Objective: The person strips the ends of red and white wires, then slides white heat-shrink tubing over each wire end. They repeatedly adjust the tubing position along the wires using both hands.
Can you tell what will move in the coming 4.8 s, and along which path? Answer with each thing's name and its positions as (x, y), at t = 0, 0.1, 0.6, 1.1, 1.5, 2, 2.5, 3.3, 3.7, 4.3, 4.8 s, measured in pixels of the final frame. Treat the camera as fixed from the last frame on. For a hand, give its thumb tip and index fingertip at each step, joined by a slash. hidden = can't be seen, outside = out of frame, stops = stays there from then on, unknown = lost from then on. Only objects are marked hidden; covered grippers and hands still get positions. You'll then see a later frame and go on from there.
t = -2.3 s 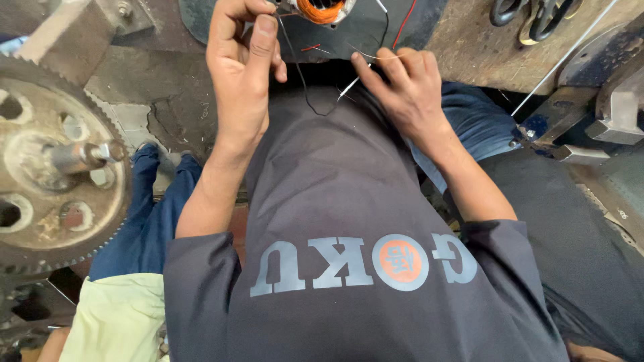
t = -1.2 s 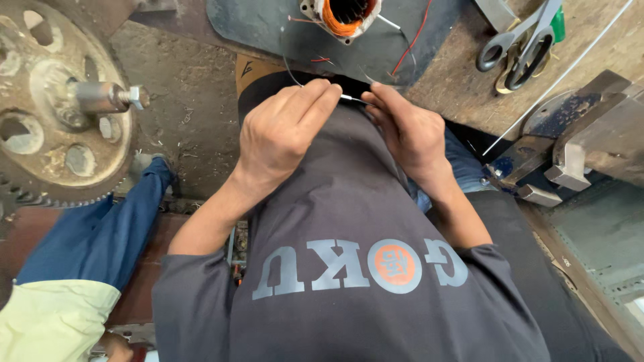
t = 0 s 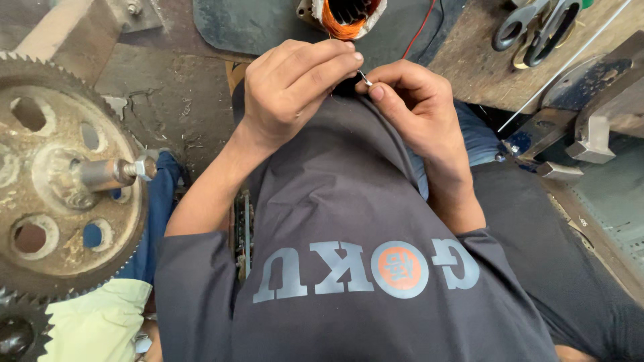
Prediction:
white heat-shrink tube: (368, 83) (372, 69) (369, 53) (363, 48) (366, 45) (374, 59) (371, 60) (380, 73) (369, 78) (392, 90) (395, 86)
thin black lead wire: (361, 74) (364, 62) (360, 50) (360, 46) hidden hidden hidden (430, 92) (403, 101) (432, 108) (435, 106)
left hand: (341, 73)/(354, 53) (332, 69)/(352, 43) (337, 51)/(348, 34) (348, 43)/(350, 28) (350, 50)/(353, 25) (352, 56)/(349, 42) (344, 59)/(348, 38) (339, 66)/(347, 63) (334, 66)/(344, 64) (366, 73)/(361, 77) (363, 76)/(368, 73)
right hand: (375, 88)/(366, 85) (375, 72)/(369, 68) (371, 55)/(374, 41) (365, 55)/(372, 40) (369, 57)/(377, 35) (373, 66)/(385, 57) (368, 66)/(382, 57) (466, 33)/(468, 21) outside/(453, 4) (413, 44)/(392, 43) (398, 51)/(386, 39)

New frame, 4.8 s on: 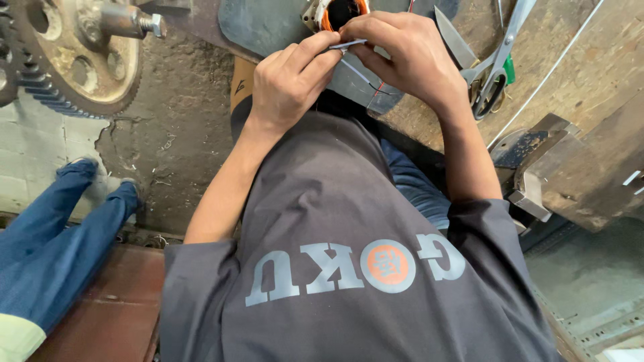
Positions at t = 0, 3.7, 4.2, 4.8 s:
left hand: (332, 63)/(336, 51) (325, 54)/(332, 44) stops

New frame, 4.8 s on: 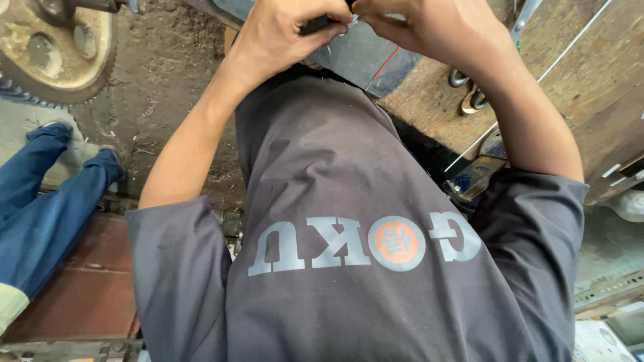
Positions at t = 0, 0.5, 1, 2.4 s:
white heat-shrink tube: hidden (351, 24) (354, 20) (369, 16)
white heat-shrink tube: (354, 18) (351, 20) hidden (377, 8)
motor stator with orange coils: hidden (344, 13) outside hidden
left hand: (336, 29)/(342, 19) (343, 46)/(345, 5) (358, 25)/(351, 8) (344, 31)/(342, 15)

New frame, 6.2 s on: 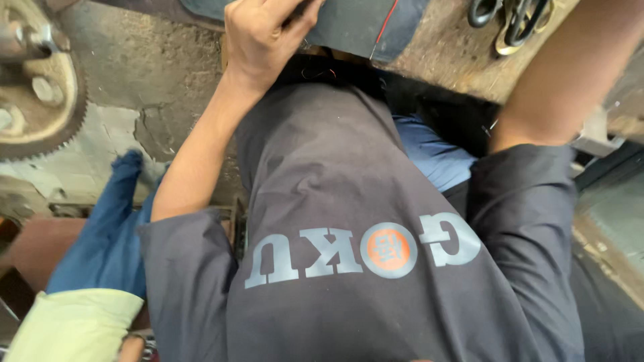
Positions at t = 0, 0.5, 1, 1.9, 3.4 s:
left hand: (322, 2)/outside outside outside outside outside

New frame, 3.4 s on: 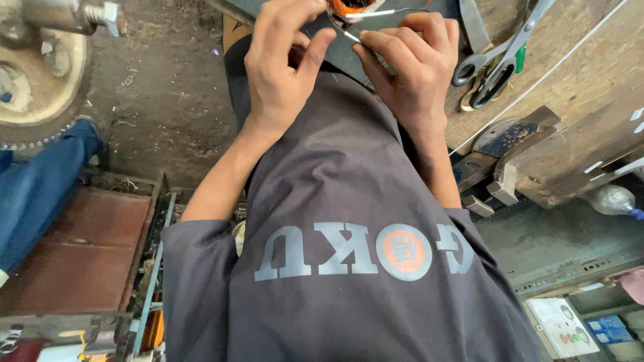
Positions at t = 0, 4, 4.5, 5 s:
white heat-shrink tube: (351, 37) hidden hidden outside
white heat-shrink tube: (370, 14) hidden hidden outside
motor stator with orange coils: (353, 5) hidden hidden outside

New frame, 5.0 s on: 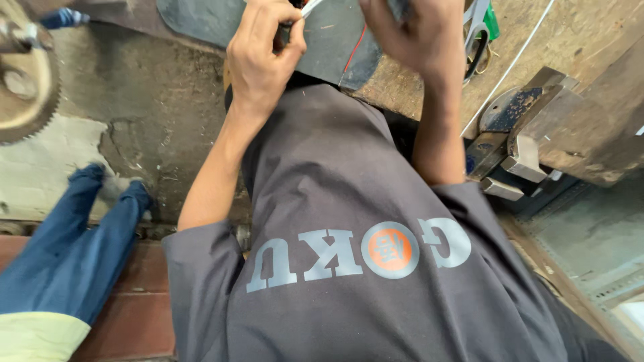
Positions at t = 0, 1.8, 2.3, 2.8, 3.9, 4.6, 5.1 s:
white heat-shrink tube: (312, 6) (356, 19) stops
white heat-shrink tube: (308, 4) (353, 12) stops
red wire: (355, 47) (355, 47) (355, 47) (340, 53) (372, 190) (365, 139) (264, 110)
motor stator with orange coils: (297, 3) (278, 1) stops
left hand: (299, 23)/(292, 17) (314, 269)/(327, 272) (298, 140)/(312, 116) (280, 101)/(288, 93) (325, 165)/(363, 154) (361, 191)/(367, 195) (204, 127)/(195, 120)

